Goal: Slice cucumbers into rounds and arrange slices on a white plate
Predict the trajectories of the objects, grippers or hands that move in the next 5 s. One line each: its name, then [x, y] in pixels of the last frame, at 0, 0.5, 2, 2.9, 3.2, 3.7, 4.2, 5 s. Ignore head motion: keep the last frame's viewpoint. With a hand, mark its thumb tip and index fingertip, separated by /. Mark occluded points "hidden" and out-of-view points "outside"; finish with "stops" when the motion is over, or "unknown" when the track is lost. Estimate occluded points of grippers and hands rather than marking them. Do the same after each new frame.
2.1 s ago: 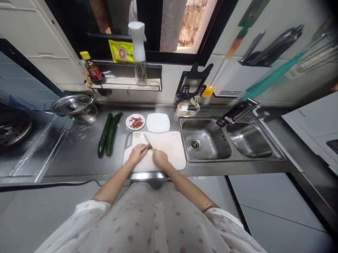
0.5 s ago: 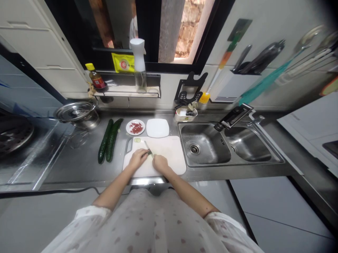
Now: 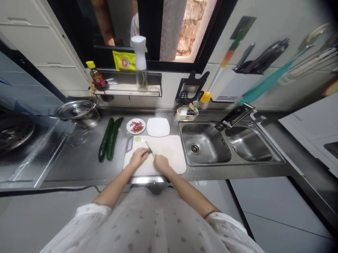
kitchen knife with black handle: [152, 153] [153, 155] [154, 156] [152, 153] [153, 155] [151, 151] [154, 156] [158, 162]
right hand: [156, 159]/[155, 159] [158, 161]/[156, 161] [159, 164]/[157, 164] [157, 161]/[156, 160] [159, 163]/[157, 162] [155, 157]/[154, 156] [159, 163]/[157, 162] [163, 166]/[161, 167]

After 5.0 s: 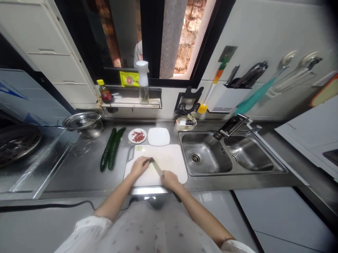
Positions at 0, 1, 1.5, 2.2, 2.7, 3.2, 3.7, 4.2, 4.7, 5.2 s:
kitchen knife with black handle: [159, 171] [164, 166] [165, 167] [167, 166] [167, 166] [167, 165] [165, 161] [163, 160] [156, 161] [154, 161]
thin cucumber slices: hidden hidden [152, 156] [142, 149] stops
left hand: [148, 162]/[151, 159] [153, 159]/[153, 156] [150, 155]/[149, 155] [140, 149]/[140, 149] [140, 147]/[141, 146] [140, 147]/[141, 146] [144, 156]/[145, 155] [146, 161]/[147, 160] [149, 163]/[150, 160] [148, 162]/[150, 159]
right hand: [164, 176]/[162, 176] [169, 170]/[167, 164] [172, 172]/[170, 165] [174, 172]/[172, 165] [173, 171]/[172, 165] [174, 171]/[172, 166] [171, 167]/[170, 165] [166, 164]/[165, 166] [160, 166]/[160, 169] [158, 166]/[158, 168]

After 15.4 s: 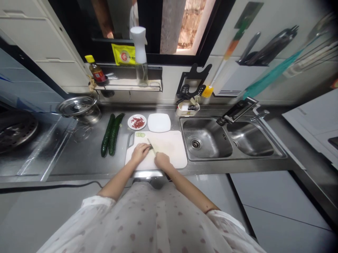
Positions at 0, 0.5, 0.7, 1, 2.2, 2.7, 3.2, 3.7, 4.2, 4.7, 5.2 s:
kitchen knife with black handle: [153, 150] [154, 151] [156, 154] [158, 156] [164, 154] [166, 155] [167, 154] [167, 153] [167, 153] [167, 153] [165, 147]
thin cucumber slices: hidden hidden hidden hidden [157, 148] [151, 144] [145, 136] stops
left hand: [148, 148]/[151, 146] [148, 148]/[151, 146] [149, 148]/[151, 146] [149, 148]/[151, 145] [157, 149]/[157, 147] [150, 142]/[149, 143] [143, 135]/[143, 135] [143, 136]/[145, 135] [143, 136]/[146, 135] [140, 136]/[140, 134] [143, 146]/[144, 144]
right hand: [157, 157]/[156, 157] [159, 158]/[157, 158] [161, 161]/[159, 162] [163, 163]/[162, 163] [171, 157]/[169, 151] [173, 160]/[171, 152] [176, 161]/[173, 153] [175, 159]/[173, 152] [175, 158]/[172, 152] [174, 157]/[172, 151] [171, 151]/[168, 149]

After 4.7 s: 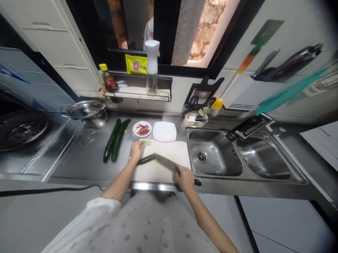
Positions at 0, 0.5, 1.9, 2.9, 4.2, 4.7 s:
kitchen knife with black handle: [170, 165] [169, 159] [159, 159] [157, 158] [156, 158] [158, 163]
left hand: [144, 144]/[144, 142] [146, 155]/[147, 154] [150, 158]/[154, 156] stops
right hand: [178, 171]/[176, 164] [174, 164]/[172, 162] [162, 165]/[162, 167] [161, 165]/[160, 164] [161, 167]/[160, 166] [164, 172]/[162, 171]

